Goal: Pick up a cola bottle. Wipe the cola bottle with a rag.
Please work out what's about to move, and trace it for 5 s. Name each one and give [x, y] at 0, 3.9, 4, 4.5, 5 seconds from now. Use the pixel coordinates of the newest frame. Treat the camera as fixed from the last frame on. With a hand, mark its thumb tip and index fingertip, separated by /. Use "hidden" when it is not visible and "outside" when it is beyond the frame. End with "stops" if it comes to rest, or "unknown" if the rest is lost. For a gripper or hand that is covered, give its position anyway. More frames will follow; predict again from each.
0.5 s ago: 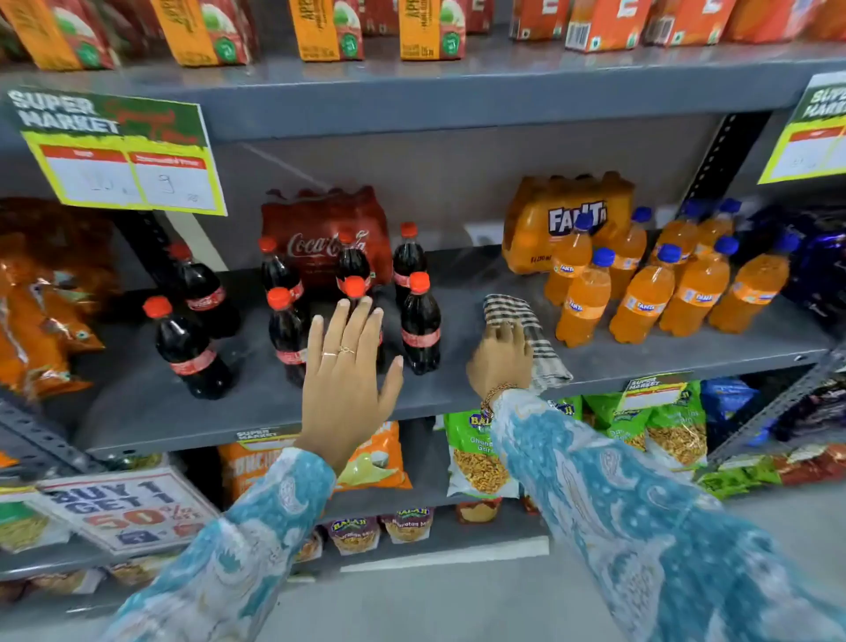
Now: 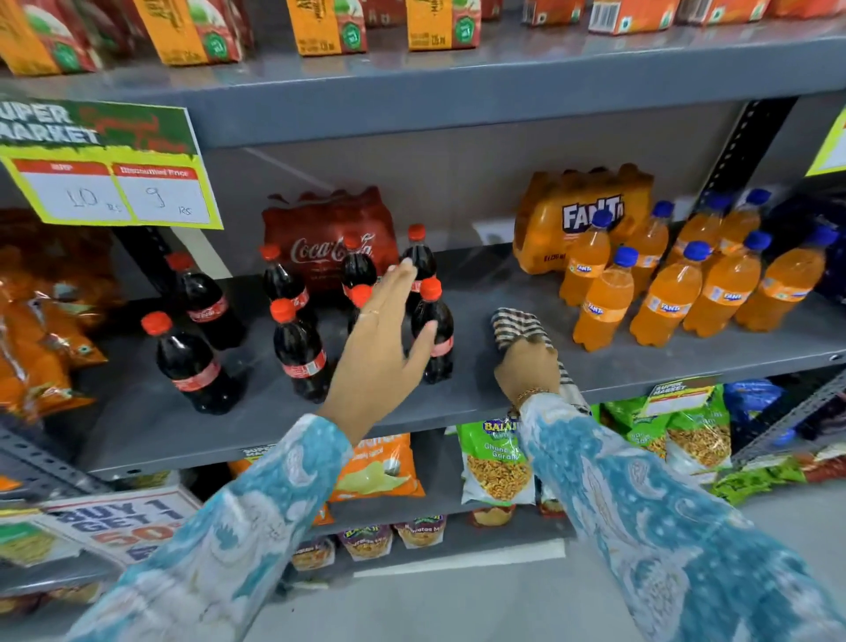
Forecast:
checkered rag: [533, 351] [416, 336] [423, 358] [433, 354] [417, 324]
small cola bottle with red cap: [435, 338] [424, 312] [428, 318] [435, 319] [430, 330]
left hand: [436, 319]/[412, 264] [458, 238]/[454, 279] [457, 236]/[452, 275] [470, 235]/[465, 276] [469, 247]/[457, 287]
right hand: [509, 356]/[513, 343] [413, 382]/[424, 338] [433, 415]/[428, 375] [444, 401]/[425, 358] [431, 375]/[421, 337]

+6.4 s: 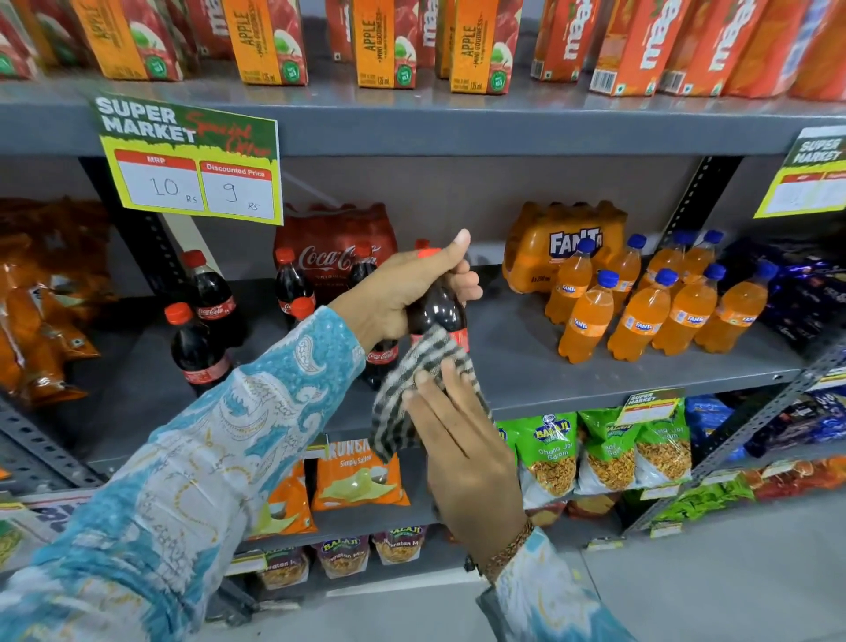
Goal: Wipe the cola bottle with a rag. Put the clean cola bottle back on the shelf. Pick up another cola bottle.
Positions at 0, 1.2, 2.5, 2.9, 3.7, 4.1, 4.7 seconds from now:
checkered rag: [416, 384] [464, 364] [463, 393] [445, 385] [427, 373] [412, 378] [340, 337]
small cola bottle with red cap: [439, 322] [469, 309] [452, 343] [449, 338] stops
small cola bottle with red cap: [379, 347] [379, 347] [379, 347] [379, 347] [379, 347] [383, 348] [351, 318]
left hand: [470, 236]/[466, 269] [504, 234]/[491, 260] [489, 298]/[476, 305] [486, 307]/[473, 300] [401, 316]/[385, 285] [405, 305]/[405, 304] [383, 251]/[376, 277]
right hand: [451, 401]/[423, 375] [459, 377]/[443, 369] [493, 400]/[469, 385] [474, 393]/[452, 375] [454, 377]/[436, 361] [438, 383]/[428, 360] [352, 351]/[339, 321]

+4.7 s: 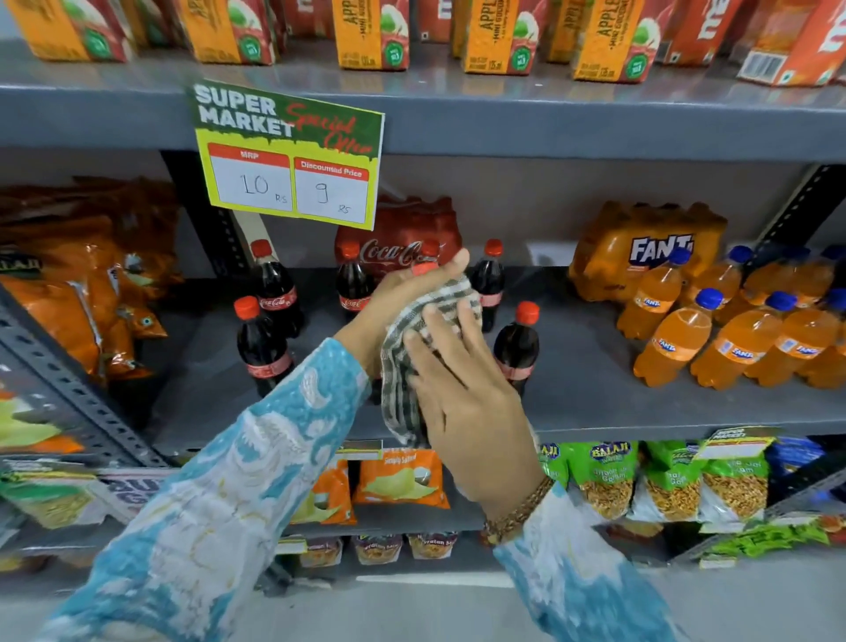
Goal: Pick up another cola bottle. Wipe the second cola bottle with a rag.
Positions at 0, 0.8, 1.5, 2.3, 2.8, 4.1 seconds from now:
checkered rag: [416, 351] [432, 394] [430, 413] [425, 375] [438, 366] [438, 443]
small cola bottle with red cap: [430, 331] [436, 326] [432, 336] [444, 324] [450, 322] [462, 344]
left hand: [471, 260]/[460, 288] [458, 237]/[473, 263] [457, 258]/[471, 283] [469, 248]/[471, 277] [479, 239]/[490, 269] [510, 310]/[504, 303]
right hand: [427, 367]/[416, 333] [453, 418]/[433, 396] [467, 416]/[441, 391] [449, 398]/[427, 378] [454, 382]/[432, 360] [463, 477]/[434, 453]

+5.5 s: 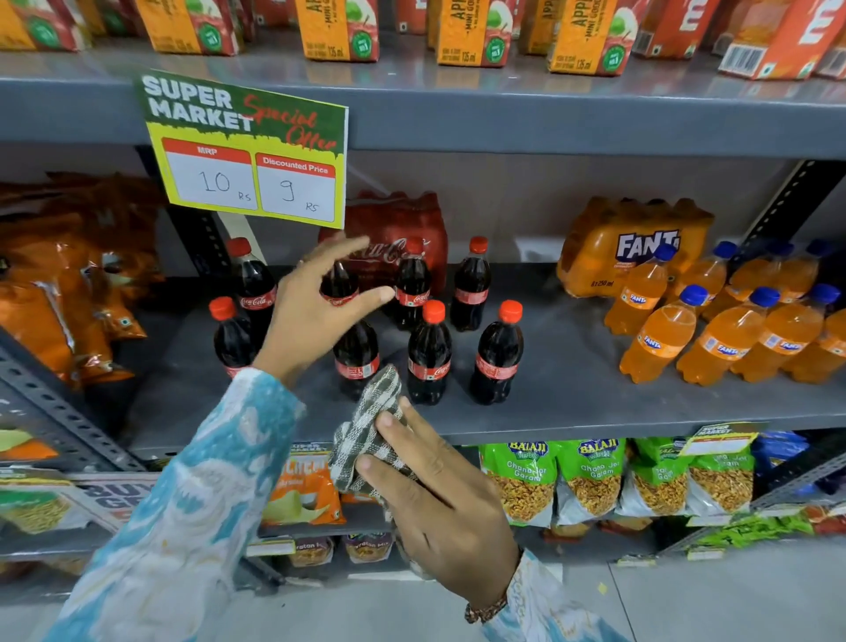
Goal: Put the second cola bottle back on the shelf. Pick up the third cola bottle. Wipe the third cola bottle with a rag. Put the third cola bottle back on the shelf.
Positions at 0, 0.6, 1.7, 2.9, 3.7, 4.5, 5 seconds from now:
checkered rag: [366, 437] [327, 414] [340, 403] [378, 387] [345, 388] [341, 434] [318, 463]
small cola bottle with red cap: [356, 352] [338, 349] [347, 357] [378, 344] [338, 328] [340, 338] [352, 356]
left hand: [392, 296]/[372, 242] [370, 301]/[371, 325] [375, 277]/[388, 319] [388, 244]/[403, 290] [353, 228]/[368, 275] [353, 243]/[353, 281] [383, 302]/[382, 314]
right hand: [388, 458]/[363, 443] [358, 442]/[327, 420] [355, 422]/[342, 399] [402, 418]/[377, 398] [367, 405]/[349, 369] [360, 454]/[334, 456] [369, 463]/[315, 442]

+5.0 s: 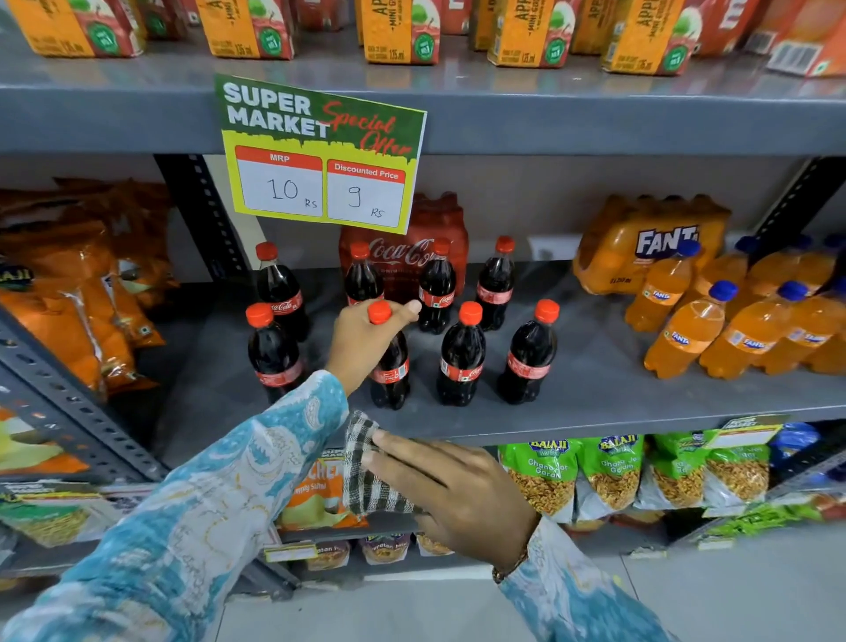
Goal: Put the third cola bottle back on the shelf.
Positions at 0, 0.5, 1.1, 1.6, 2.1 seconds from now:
checkered rag: [373, 470] [400, 436] [456, 418] [535, 378] [569, 346]
small cola bottle with red cap: [387, 360] [387, 358] hidden hidden [408, 344]
left hand: [418, 305]/[416, 316] [425, 325]/[420, 305] [474, 401]/[487, 309] [550, 279]/[561, 243] [511, 356]/[518, 321]
right hand: [423, 468]/[369, 449] [426, 444]/[394, 396] [459, 343]/[438, 341] [544, 382]/[562, 337] [558, 365]/[563, 358]

